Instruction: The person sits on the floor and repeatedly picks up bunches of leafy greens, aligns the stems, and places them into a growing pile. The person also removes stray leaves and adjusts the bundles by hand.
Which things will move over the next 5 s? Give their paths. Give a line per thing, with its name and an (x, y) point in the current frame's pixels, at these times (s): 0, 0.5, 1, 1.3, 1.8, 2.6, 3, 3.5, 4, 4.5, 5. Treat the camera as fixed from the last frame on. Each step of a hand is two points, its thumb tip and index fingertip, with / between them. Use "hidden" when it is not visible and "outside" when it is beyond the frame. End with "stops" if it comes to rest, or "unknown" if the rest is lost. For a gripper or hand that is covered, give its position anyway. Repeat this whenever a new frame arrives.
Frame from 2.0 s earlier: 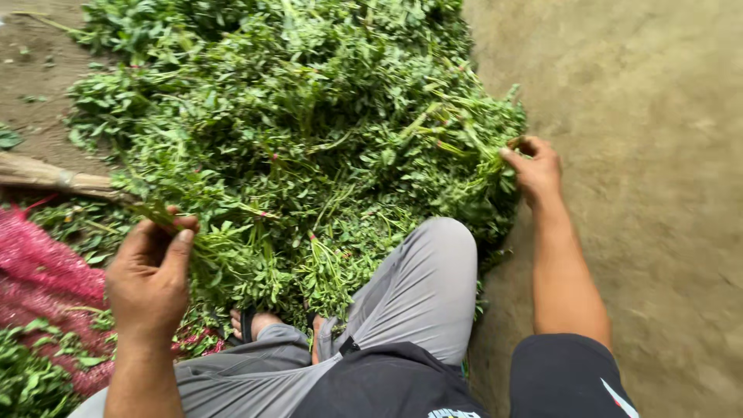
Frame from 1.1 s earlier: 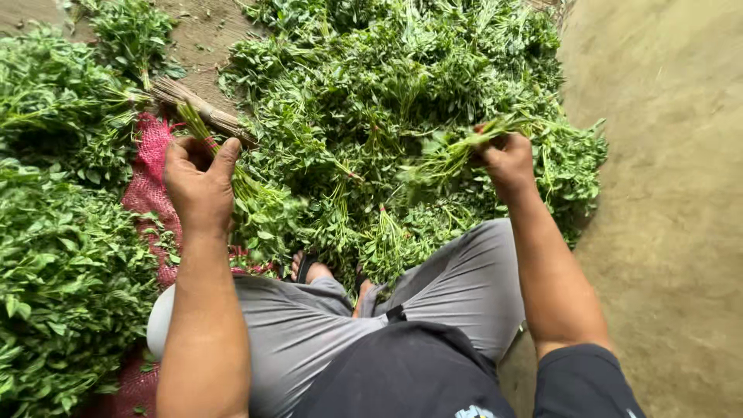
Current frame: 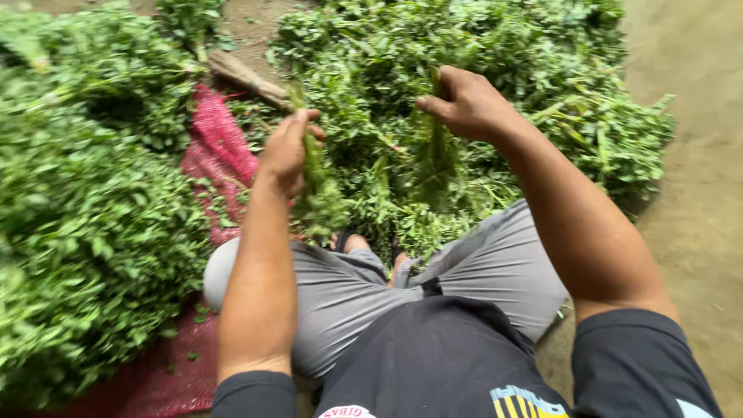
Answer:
leafy green bunch with red band: (313, 174) (337, 185) (343, 206) (336, 183) (277, 154) (293, 151) (278, 142) (264, 146) (226, 152) (239, 155) (252, 155)
small leafy green bunch: (437, 151) (412, 169) (386, 199) (372, 186) hidden hidden hidden hidden hidden hidden hidden
left hand: (302, 116)/(317, 116) (342, 143)/(346, 133) (351, 150)/(360, 134) (328, 126)/(334, 123) (241, 95)/(259, 97) (230, 91)/(251, 97) (198, 93)/(215, 120) (183, 100)/(191, 110) (167, 112)/(206, 106) (175, 107)/(210, 101) (177, 108)/(206, 103)
right hand: (418, 104)/(442, 100) (371, 124)/(389, 128) (339, 132)/(367, 132) (335, 79)/(349, 103) (384, 161)/(376, 148) (362, 162)/(361, 154) (391, 187)/(397, 188) (341, 170)/(351, 160) (389, 268)/(373, 260) (261, 181)/(271, 171) (320, 160)/(326, 149)

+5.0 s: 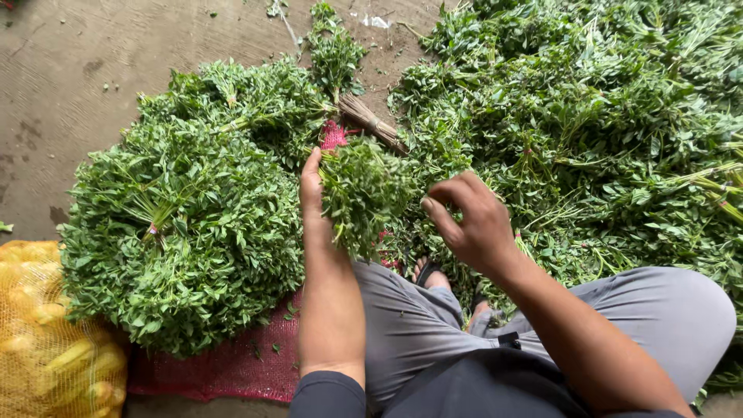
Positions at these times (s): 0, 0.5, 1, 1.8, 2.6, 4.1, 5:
left hand: (316, 148)/(337, 147) (309, 152)/(325, 152) (315, 145)/(325, 147) (317, 152)/(326, 154) (312, 147)/(326, 169) (318, 153)/(326, 166) (305, 148)/(316, 169)
right hand: (425, 207)/(431, 199) (424, 232)/(436, 228) (406, 201)/(414, 190) (397, 213)/(391, 199) (412, 223)/(415, 232) (391, 228)/(396, 242) (421, 261)/(418, 258)

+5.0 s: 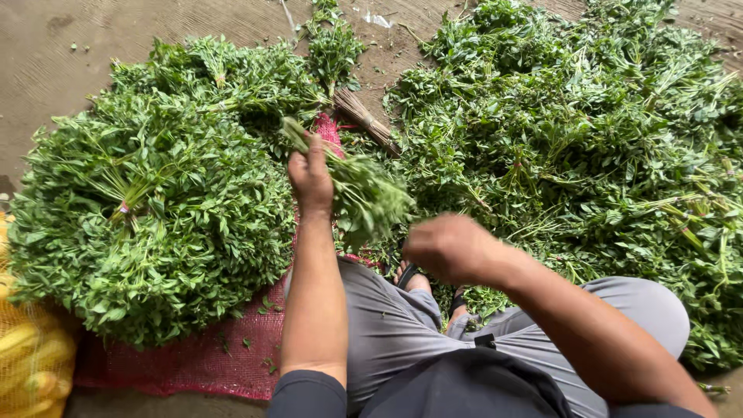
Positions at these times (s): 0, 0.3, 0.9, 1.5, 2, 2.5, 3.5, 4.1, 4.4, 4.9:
leafy green bunch with red band: (358, 186) (309, 186) (325, 188) (308, 203) (329, 195) (327, 202) (360, 212) (371, 211) (391, 214) (423, 232)
leafy green bunch with pale stems: hidden hidden hidden hidden (720, 260) (732, 247) outside outside outside (725, 238)
left hand: (304, 136)/(313, 159) (266, 141)/(284, 153) (283, 132)/(301, 144) (267, 142)/(280, 149) (298, 154)/(301, 157) (296, 158)/(299, 157) (338, 168)/(346, 170) (358, 167)/(357, 171) (372, 167)/(378, 165) (429, 191)/(436, 182)
right hand: (417, 259)/(414, 257) (451, 323)/(431, 312) (418, 216)/(419, 201) (401, 241)/(396, 233) (432, 271)/(431, 257) (667, 241)/(672, 231) outside outside (687, 240)/(716, 228) (463, 210)/(462, 195)

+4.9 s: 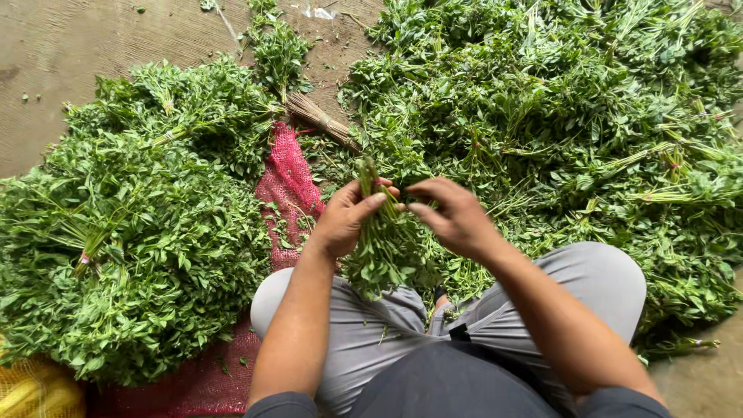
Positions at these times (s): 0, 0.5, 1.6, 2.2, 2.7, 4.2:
leafy green bunch with red band: (381, 238) (377, 241) (386, 263) (384, 259) (374, 249) (395, 245)
left hand: (379, 195)/(386, 183) (397, 214)/(404, 199) (401, 229)/(407, 218) (398, 220)/(404, 210) (386, 206)/(386, 196) (399, 223)/(402, 209)
right hand: (416, 210)/(414, 194) (398, 200)/(403, 195) (452, 164)/(445, 170) (450, 157)/(443, 157) (387, 245)/(395, 237) (424, 233)/(423, 233)

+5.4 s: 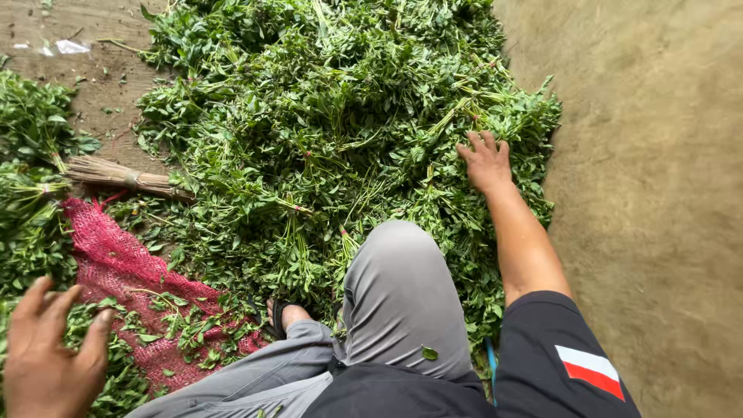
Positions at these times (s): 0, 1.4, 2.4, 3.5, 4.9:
slim leafy green bunch: hidden (255, 243) (209, 224) (197, 229) (149, 247)
bushy leafy green bunch: hidden (467, 150) (425, 157) (438, 133) (328, 212)
left hand: (100, 315)/(71, 292) (237, 240)/(236, 225) (186, 221)/(186, 209) (171, 230)/(170, 217) (134, 217)/(133, 203)
right hand: (477, 158)/(461, 143) (465, 139)/(478, 122) (461, 146)/(464, 135) (492, 128)/(492, 119) (321, 157)/(313, 148)

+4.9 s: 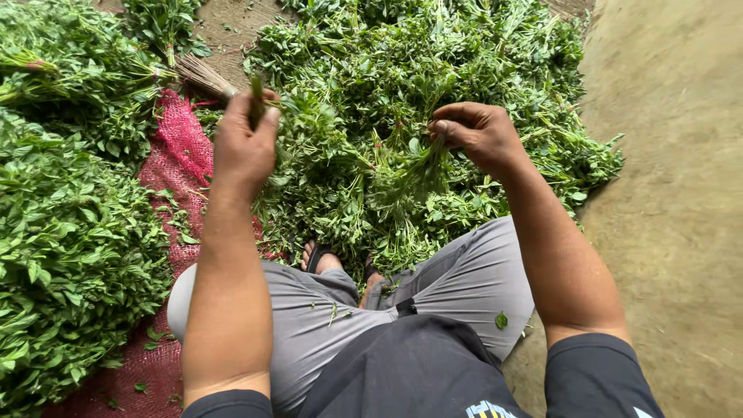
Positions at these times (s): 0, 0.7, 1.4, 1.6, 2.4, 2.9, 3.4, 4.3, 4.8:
slim leafy green bunch: (273, 145) (311, 176) (335, 192) (301, 135) (249, 138) (221, 131) (237, 129) (216, 143) (201, 137)
bushy leafy green bunch: (424, 174) (420, 185) (364, 193) hidden hidden hidden hidden hidden hidden
left hand: (276, 115)/(276, 103) (311, 126)/(320, 127) (346, 148)/(341, 134) (231, 102)/(241, 99) (142, 93)/(172, 81) (112, 103)/(157, 97) (155, 109)/(178, 134) (109, 109)/(138, 140) (91, 109)/(155, 109)
right hand: (441, 123)/(434, 115) (387, 123)/(372, 107) (340, 119)/(334, 93) (418, 105)/(414, 89) (297, 179)/(311, 178) (334, 276)/(325, 260) (253, 151)/(279, 155) (282, 208)/(297, 207) (318, 176)/(315, 164)

